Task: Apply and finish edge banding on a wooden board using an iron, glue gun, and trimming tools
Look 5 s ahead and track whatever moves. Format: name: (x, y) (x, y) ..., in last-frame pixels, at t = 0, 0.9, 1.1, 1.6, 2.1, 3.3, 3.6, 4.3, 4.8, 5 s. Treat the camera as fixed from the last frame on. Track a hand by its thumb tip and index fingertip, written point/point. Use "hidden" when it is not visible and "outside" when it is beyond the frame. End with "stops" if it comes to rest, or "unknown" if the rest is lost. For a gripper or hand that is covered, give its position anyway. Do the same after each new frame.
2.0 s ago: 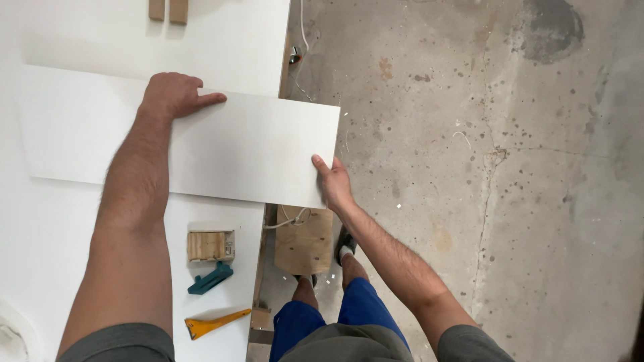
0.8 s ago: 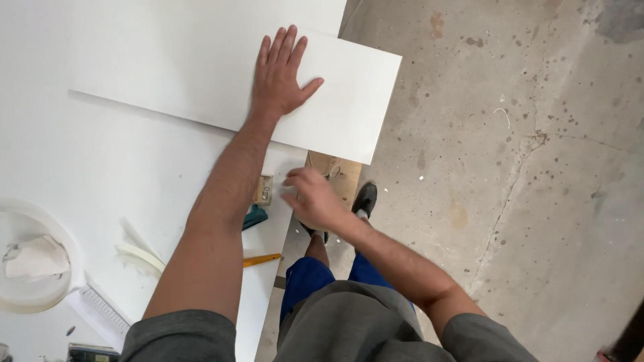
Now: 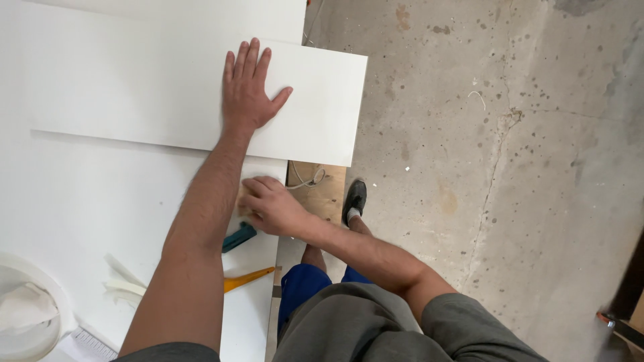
wooden sanding block: (243, 201) (259, 186) (259, 186) (259, 186) (259, 186) (259, 186) (259, 186) (300, 190) (368, 151) (358, 152)
small teal edge trimmer: (238, 237) (234, 249) (232, 245) (356, 177) (358, 169) (371, 110) (231, 249) (228, 241) stops
right hand: (250, 212)/(249, 208) (233, 242)/(230, 237) (242, 245)/(237, 237) (361, 168)/(363, 157) (362, 161)/(364, 150) (373, 113)/(382, 90) (238, 255)/(230, 244) (295, 182)/(282, 161) (368, 162)/(372, 143) (352, 164)/(359, 150)

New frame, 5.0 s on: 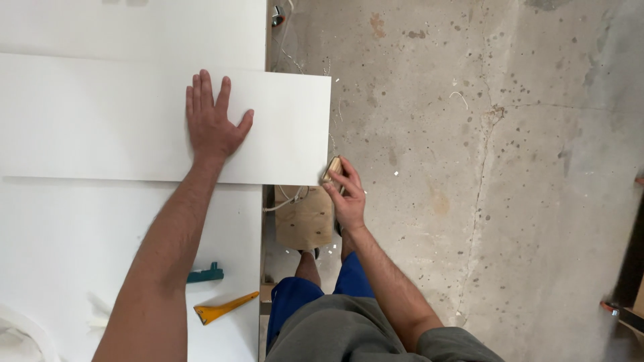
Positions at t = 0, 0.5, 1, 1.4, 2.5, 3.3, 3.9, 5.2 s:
wooden sanding block: (332, 170) (332, 132) (329, 149) (329, 148) (328, 72) (324, 107) (228, 210) (228, 219)
yellow scraper: (221, 310) (221, 310) (221, 310) (221, 310) (221, 310) (221, 310) (221, 310) (313, 210)
right hand: (326, 183)/(331, 169) (323, 142)/(325, 130) (323, 156)/(322, 145) (325, 161)/(324, 151) (322, 102)/(320, 91) (322, 127)/(320, 110) (205, 229)/(205, 234) (312, 203)/(313, 205)

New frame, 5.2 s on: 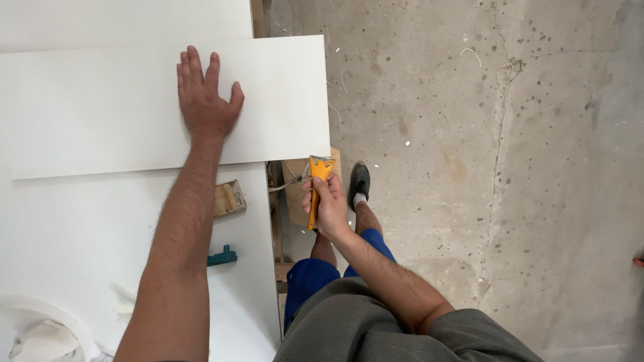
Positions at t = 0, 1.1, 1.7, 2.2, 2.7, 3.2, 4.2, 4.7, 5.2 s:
yellow scraper: (318, 184) (326, 109) (363, 44) (394, 127) (410, 157) (334, 179) (347, 36) (342, 190) (290, 241)
left hand: (235, 83)/(215, 53) (238, 86)/(218, 56) (239, 86)/(219, 56) (375, 112)/(373, 96) (398, 78)/(380, 44) (217, 86)/(175, 68) (217, 87)/(179, 70) (214, 86)/(176, 69) (214, 86)/(174, 68)
right hand: (318, 177)/(318, 179) (325, 98)/(322, 100) (361, 41)/(357, 42) (392, 134)/(386, 125) (407, 156)/(401, 154) (332, 176)/(328, 177) (330, 39)/(337, 46) (323, 207)/(331, 198) (235, 299)/(236, 298)

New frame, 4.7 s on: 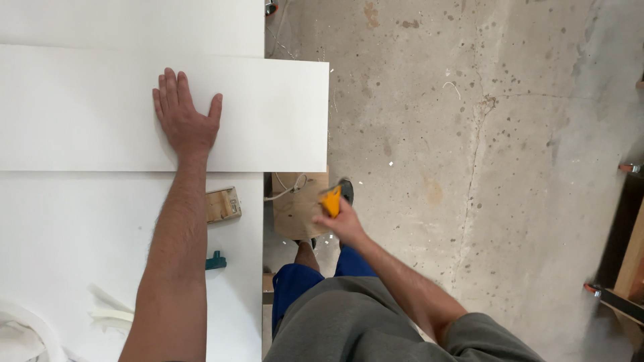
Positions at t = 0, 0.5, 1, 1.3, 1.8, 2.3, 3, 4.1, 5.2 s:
wooden sanding block: (221, 205) (221, 205) (275, 198) (308, 193) (331, 157) (332, 113) (331, 133) (329, 70) (326, 100)
yellow scraper: (331, 202) (277, 248) (220, 296) stops
right hand: (311, 217)/(319, 209) (214, 304)/(215, 303) (210, 213)/(201, 207) (310, 199)/(307, 180) (328, 174)/(331, 159) (328, 128)/(327, 114) (328, 153)/(326, 142) (325, 96)/(319, 85) (322, 113)/(316, 101)

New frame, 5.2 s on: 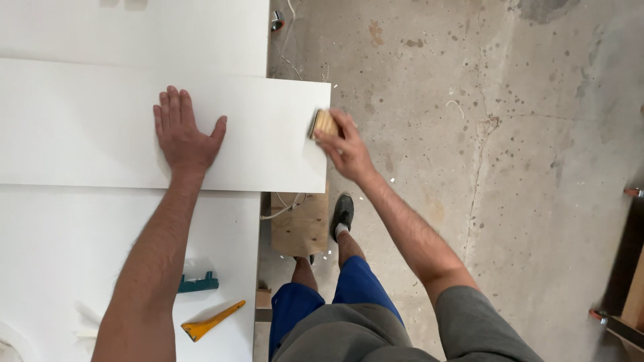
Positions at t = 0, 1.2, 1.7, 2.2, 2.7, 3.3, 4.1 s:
wooden sanding block: (323, 125) (222, 273) (223, 258) (239, 260) stops
right hand: (320, 137)/(313, 126) (219, 293)/(211, 280) (226, 270)/(219, 256) (341, 62)/(337, 45) (303, 168)/(316, 164) (319, 191)/(322, 188) (337, 95)/(342, 111)

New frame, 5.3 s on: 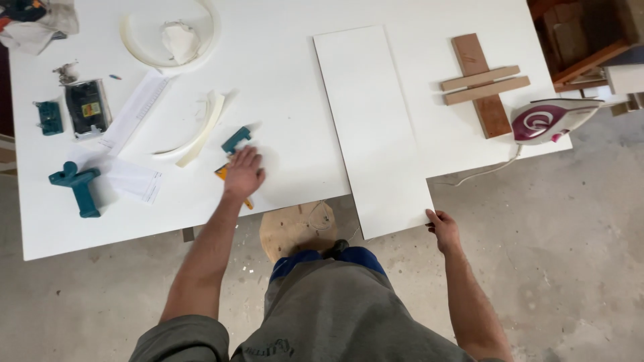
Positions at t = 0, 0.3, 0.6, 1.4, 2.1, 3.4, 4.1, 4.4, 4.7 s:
white laminated board: (370, 126) (371, 130) (366, 132) (318, 142) (269, 210) (283, 205) (296, 200) (275, 204) (277, 206)
yellow scraper: (225, 177) (212, 182) stops
left hand: (265, 170)/(262, 154) (297, 173)/(292, 165) (341, 153)/(331, 156) (262, 219)/(253, 220) (233, 232)/(221, 225) (251, 221)/(243, 212) (242, 218)/(235, 211) stops
right hand: (427, 210)/(430, 212) (419, 185)/(425, 190) (416, 173)/(415, 185) (363, 149)/(378, 126) (303, 219)/(304, 211) (308, 212)/(311, 204) (223, 250)/(209, 217) (265, 234)/(256, 206) (339, 222)/(345, 207)

